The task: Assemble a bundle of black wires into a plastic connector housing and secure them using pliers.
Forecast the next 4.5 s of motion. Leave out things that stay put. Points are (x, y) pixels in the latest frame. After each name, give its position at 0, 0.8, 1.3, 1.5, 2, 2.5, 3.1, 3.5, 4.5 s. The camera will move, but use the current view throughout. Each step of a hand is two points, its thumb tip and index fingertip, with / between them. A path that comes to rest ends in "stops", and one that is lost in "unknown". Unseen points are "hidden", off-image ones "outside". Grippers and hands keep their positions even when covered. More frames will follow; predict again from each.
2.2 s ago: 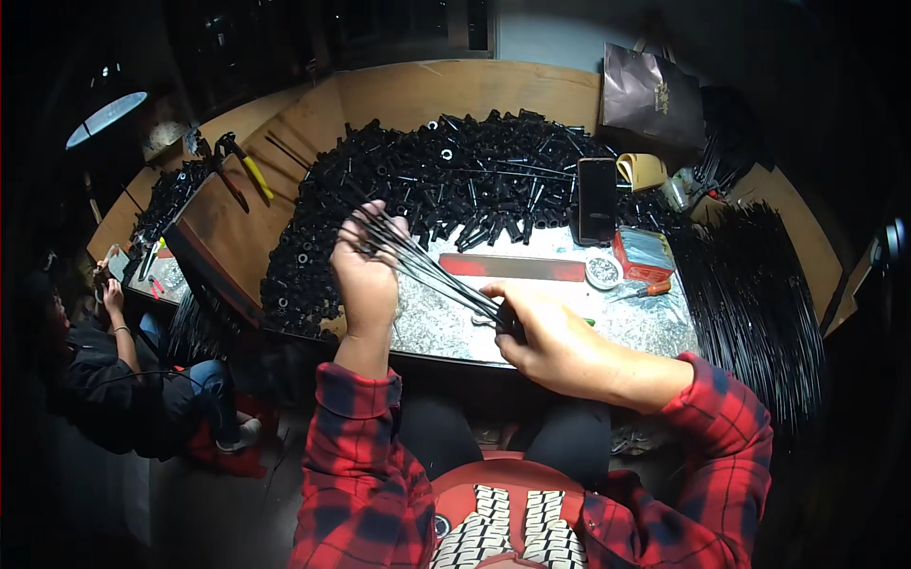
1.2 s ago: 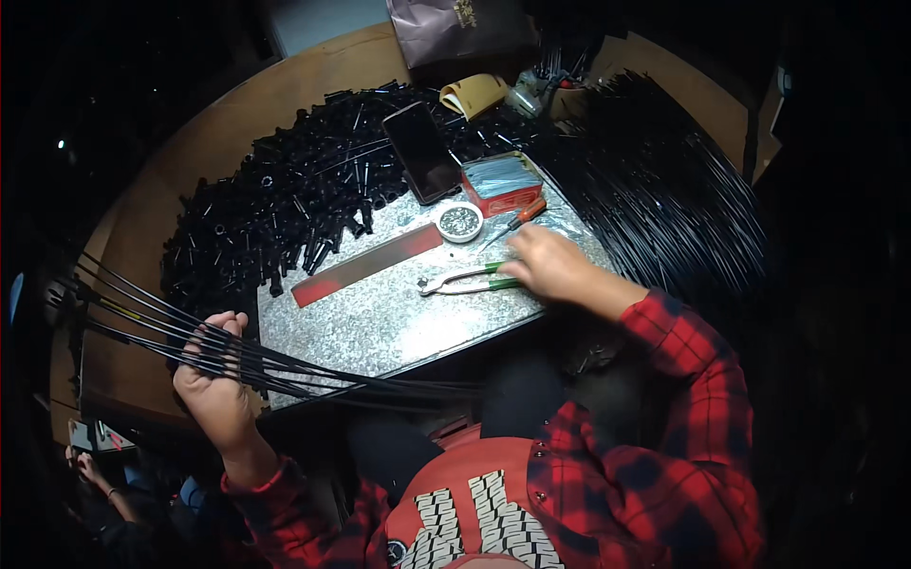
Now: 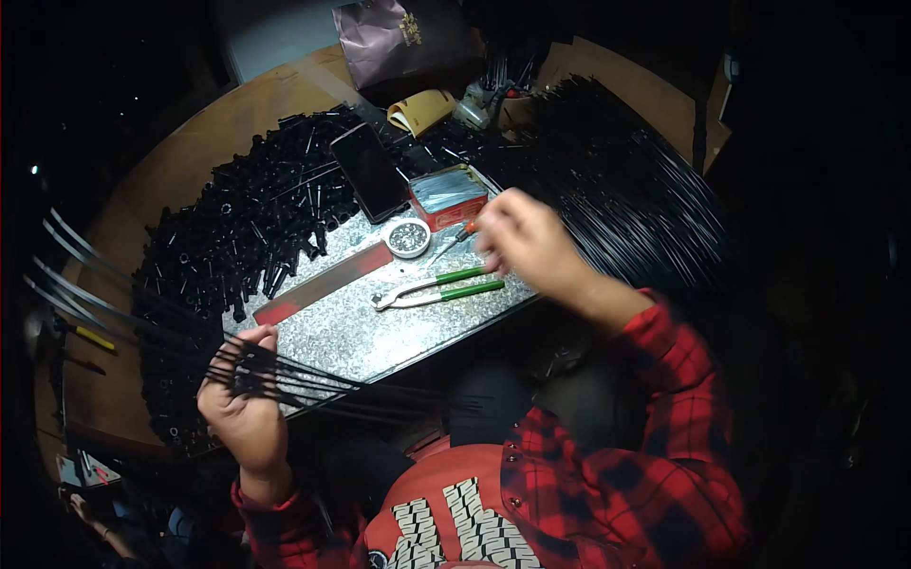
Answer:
bundle of black wire ribs: (249, 370) (241, 291) (332, 363) (343, 348) (343, 356) (338, 359) (336, 357) (343, 342) (338, 346)
left hand: (270, 342)/(265, 330) (225, 238)/(226, 218) (354, 407)/(345, 345) (380, 401)/(357, 348) (371, 394)/(354, 347) (375, 392)/(354, 343) (383, 395)/(356, 342) stops
right hand: (495, 215)/(491, 228) (366, 388)/(378, 402) (409, 409)/(415, 407) (414, 403)/(413, 391) (398, 402)/(388, 395) (386, 398)/(375, 391) (379, 363)/(363, 356) (337, 264)/(306, 254) (374, 217)/(357, 201)

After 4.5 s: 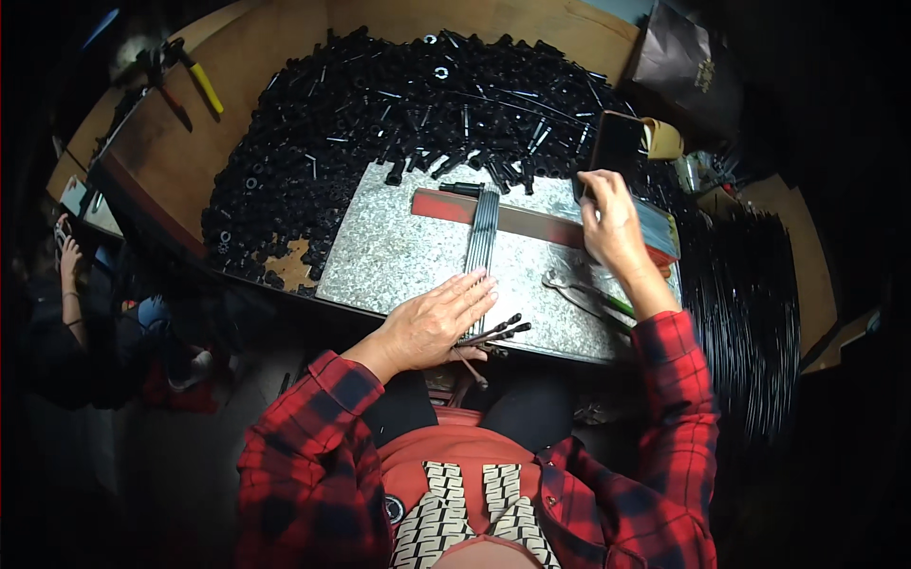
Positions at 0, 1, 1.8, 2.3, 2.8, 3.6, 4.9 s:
left hand: (482, 357)/(493, 294) (475, 364)/(491, 288) (477, 352)/(493, 289) (476, 358)/(488, 290) (479, 354)/(493, 290) (482, 354)/(491, 291) (460, 316)/(485, 284)
right hand: (589, 201)/(585, 176) (661, 234)/(661, 233) (565, 210)/(555, 197) (533, 209)/(528, 205) (531, 208)/(525, 201) (527, 206)/(521, 201) (535, 206)/(526, 199)

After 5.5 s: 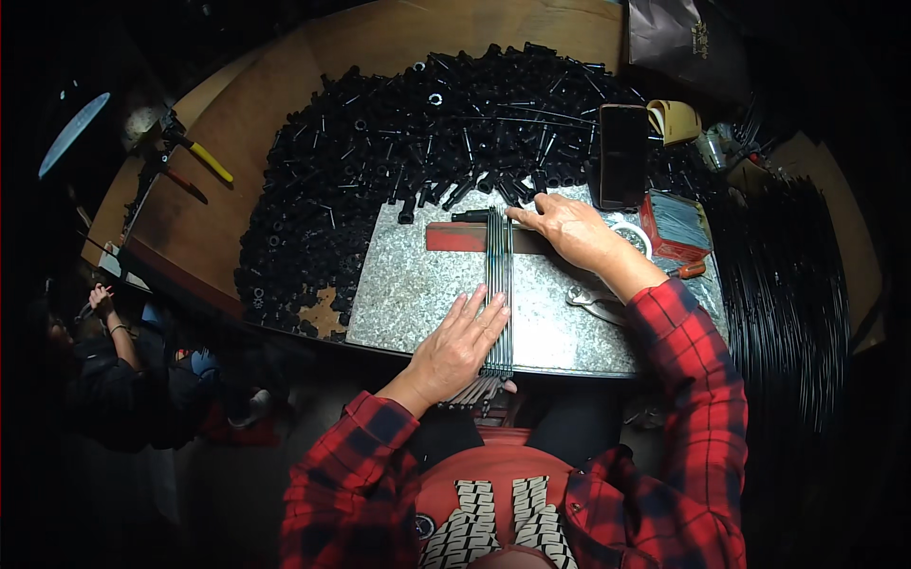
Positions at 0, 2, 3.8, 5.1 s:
left hand: (496, 352)/(505, 309) (508, 378)/(507, 312) (492, 345)/(515, 312) unknown
right hand: (543, 222)/(513, 205) (546, 220)/(547, 218) (699, 228)/(697, 225) (554, 222)/(553, 220)

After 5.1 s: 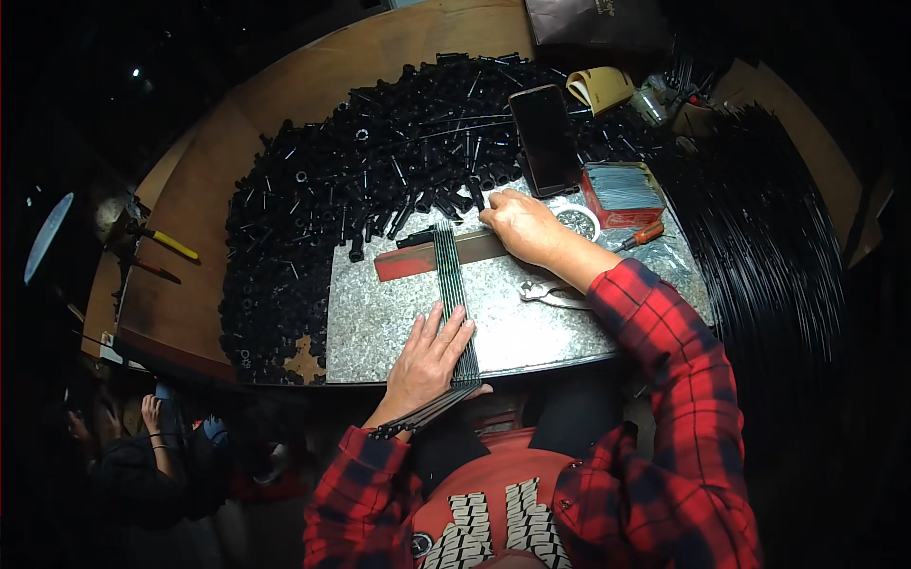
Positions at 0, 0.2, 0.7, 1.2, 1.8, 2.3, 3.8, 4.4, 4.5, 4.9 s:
bundle of black wire ribs: hidden hidden hidden (457, 313) (460, 316) (461, 317) hidden (425, 380) stops
right hand: (495, 223)/(495, 221) (493, 223)/(493, 222) (477, 222)/(475, 218) (471, 224)/(461, 216) (647, 189)/(642, 181) (652, 187)/(652, 182) unknown

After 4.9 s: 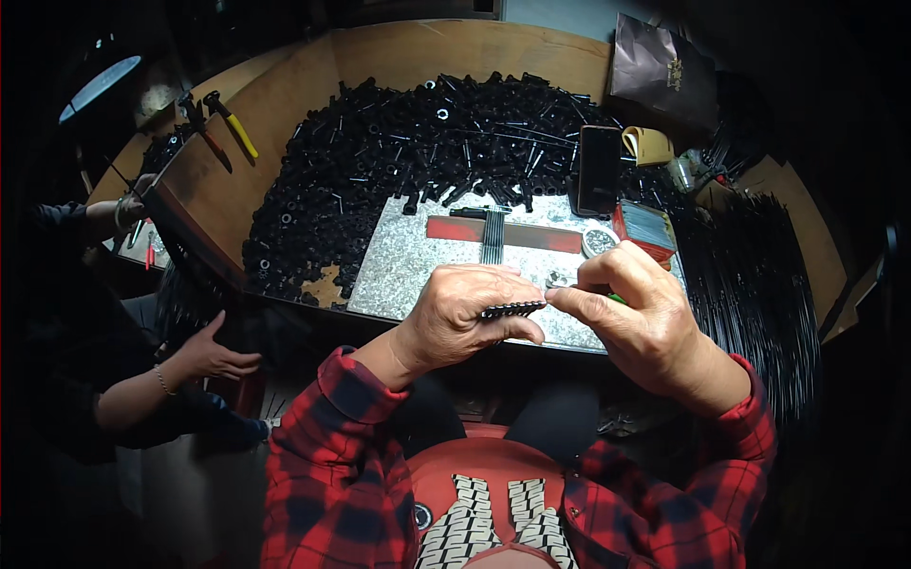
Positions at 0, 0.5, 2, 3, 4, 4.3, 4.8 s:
bundle of black wire ribs: (495, 296) (482, 275) (483, 290) (506, 291) (514, 331) (507, 334) (554, 340)
left hand: (537, 341)/(540, 300) (538, 352)/(536, 302) (522, 253)/(512, 252) (450, 325)/(477, 327) (438, 330)/(446, 324) (470, 280)/(465, 233) (555, 336)/(561, 263)
right hand: (581, 306)/(560, 290) (522, 320)/(506, 294) unknown

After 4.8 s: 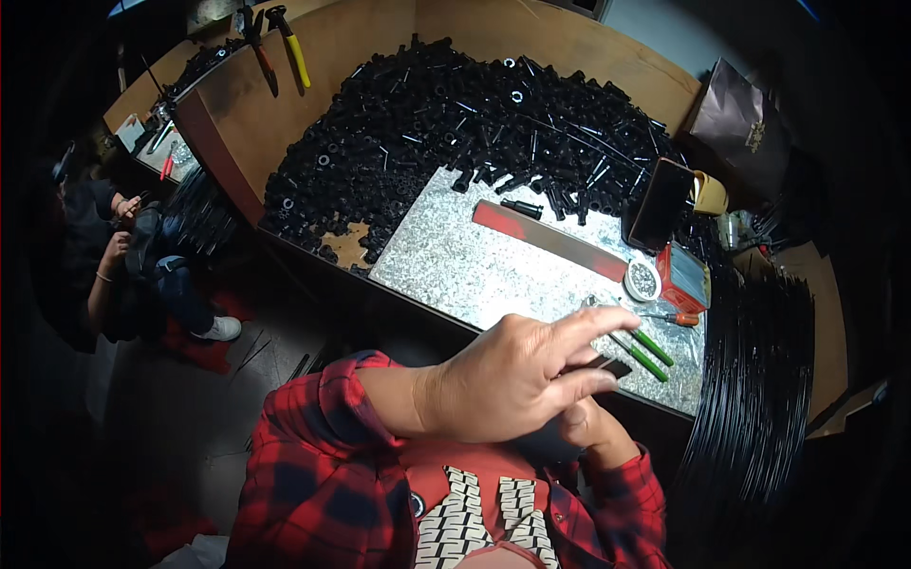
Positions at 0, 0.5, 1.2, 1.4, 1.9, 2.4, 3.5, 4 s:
bundle of black wire ribs: (595, 377) (553, 407) (524, 369) (525, 364) (538, 364) (530, 370) (519, 358) (514, 356)
long black plastic connector sleeve: hidden hidden hidden hidden hidden (394, 150) (481, 269) (464, 264)
left hand: (607, 380)/(640, 310) (576, 400)/(586, 283) (453, 181)/(454, 172) (431, 178)/(436, 160) (395, 165)/(396, 161) (413, 166)/(415, 165) (514, 263)/(517, 244) (505, 268)/(510, 249)
right hand: (536, 405)/(512, 383) (521, 348)/(510, 349) (529, 345)/(518, 356) (529, 342)/(519, 350) (536, 343)/(525, 351) (543, 337)/(533, 349) (518, 339)/(511, 349) (514, 338)/(505, 351)

